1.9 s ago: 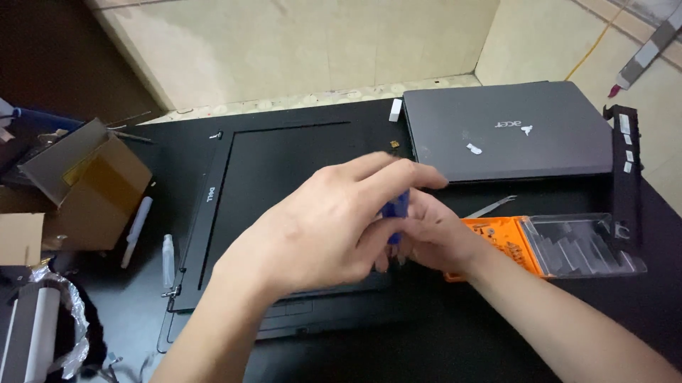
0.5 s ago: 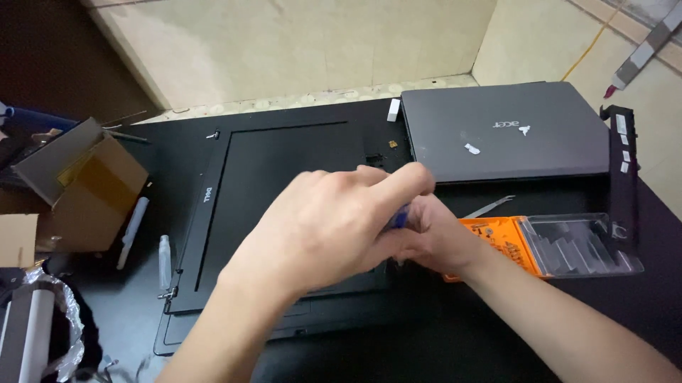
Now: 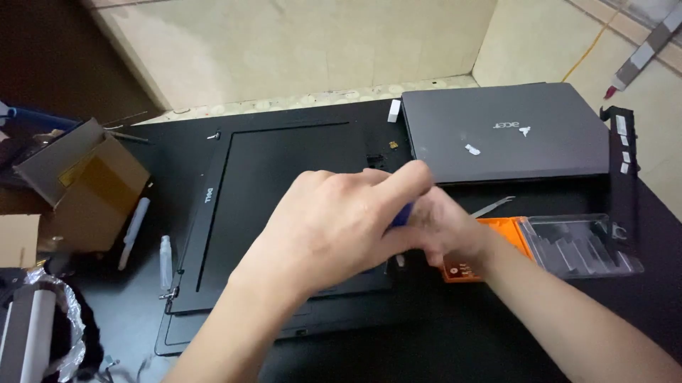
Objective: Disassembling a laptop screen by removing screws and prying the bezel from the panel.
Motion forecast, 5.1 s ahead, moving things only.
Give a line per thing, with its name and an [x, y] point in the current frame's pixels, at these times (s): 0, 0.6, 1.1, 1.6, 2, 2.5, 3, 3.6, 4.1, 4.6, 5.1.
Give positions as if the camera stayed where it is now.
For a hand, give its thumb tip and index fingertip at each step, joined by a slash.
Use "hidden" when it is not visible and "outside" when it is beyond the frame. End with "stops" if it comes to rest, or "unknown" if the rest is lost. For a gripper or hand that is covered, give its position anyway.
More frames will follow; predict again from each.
blue and grey screwdriver: [401, 217] [407, 228] [404, 215] [407, 221] [399, 210] [354, 178] [358, 195] [391, 209] [391, 210] [392, 216] [391, 208]
left hand: [431, 240]/[404, 195] [404, 245]/[442, 205] [411, 241]/[427, 177] [396, 247]/[444, 181] [408, 228]/[419, 177] [382, 200]/[367, 130] [375, 218]/[373, 166] [397, 234]/[400, 196] [400, 234]/[401, 196] [402, 240]/[417, 194] [413, 229]/[399, 182]
right hand: [398, 245]/[390, 222] [391, 267]/[396, 252] [393, 270]/[391, 264] [393, 268]/[400, 265] [399, 272]/[396, 276] [396, 271]/[364, 253] [403, 274]/[372, 259] [399, 275]/[412, 256] [397, 272]/[406, 257] [397, 262]/[412, 257] [402, 265]/[409, 256]

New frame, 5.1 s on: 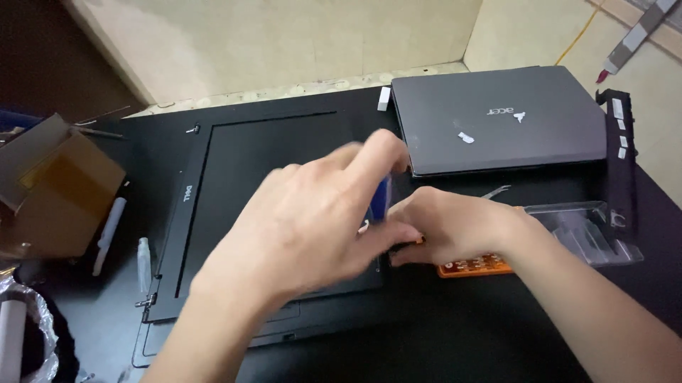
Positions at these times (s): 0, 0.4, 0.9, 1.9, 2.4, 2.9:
blue and grey screwdriver: [378, 204] [372, 201] [349, 184] [374, 204] [371, 202] [380, 215]
left hand: [404, 227]/[387, 174] [397, 224]/[382, 174] [372, 201]/[358, 161] [387, 217]/[377, 190] [376, 218]/[374, 184] [372, 233]/[403, 192]
right hand: [394, 262]/[401, 253] [394, 272]/[385, 257] [386, 272]/[385, 273] [387, 265]/[374, 248] stops

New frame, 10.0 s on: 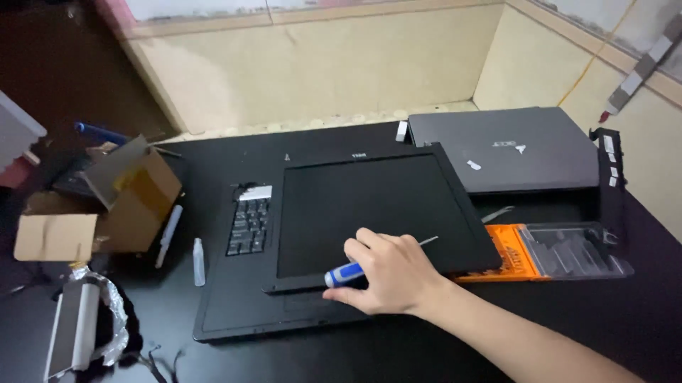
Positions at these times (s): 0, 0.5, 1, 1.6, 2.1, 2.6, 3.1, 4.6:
blue and grey screwdriver: [360, 269] [371, 226] [354, 214] [324, 205] [324, 206] [334, 208] [339, 206] [333, 208]
black Dell laptop screen assembly: [373, 217] [365, 205] stops
right hand: [326, 295]/[355, 264] [352, 236]/[350, 208] [348, 240]/[337, 225] [356, 276]/[340, 247] [356, 275]/[341, 249] [355, 275]/[339, 249] [346, 258]/[335, 237] [342, 227]/[323, 235]

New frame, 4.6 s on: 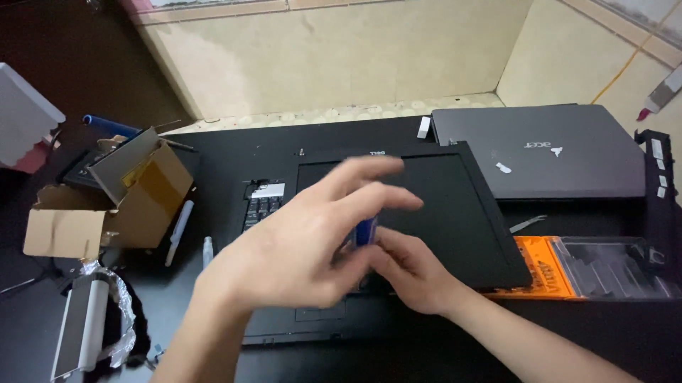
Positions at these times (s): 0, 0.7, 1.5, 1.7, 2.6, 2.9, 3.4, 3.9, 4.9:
blue and grey screwdriver: [363, 233] [360, 227] [357, 234] [357, 235] [361, 230] [360, 235] [357, 227] [356, 224] [348, 234]
left hand: [362, 249]/[415, 206] [400, 244]/[381, 207] unknown
right hand: [371, 252]/[348, 258] [366, 261]/[359, 250] [368, 251]/[347, 252] [368, 253]/[346, 252] [362, 255]/[344, 248] [361, 258]/[348, 260] [363, 267]/[348, 242] [364, 256]/[351, 252] [362, 257]/[342, 247]

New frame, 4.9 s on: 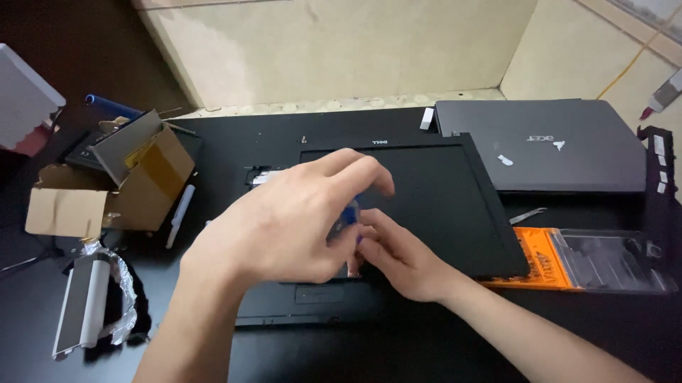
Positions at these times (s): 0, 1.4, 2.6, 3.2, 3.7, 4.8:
blue and grey screwdriver: [350, 219] [304, 200] [342, 191] [367, 209] [362, 222] [390, 217]
black Dell laptop screen assembly: [390, 204] [390, 204] [392, 202] [358, 194] [345, 191] [345, 191]
left hand: [353, 231]/[377, 198] [338, 190]/[302, 180] [369, 210]/[346, 174] [379, 228]/[377, 196] [367, 223]/[364, 201] [394, 221]/[395, 191]
right hand: [363, 243]/[343, 234] [390, 238]/[390, 247] [499, 249]/[470, 214] [464, 262]/[431, 232] [401, 277]/[383, 220] [383, 230]/[375, 220]

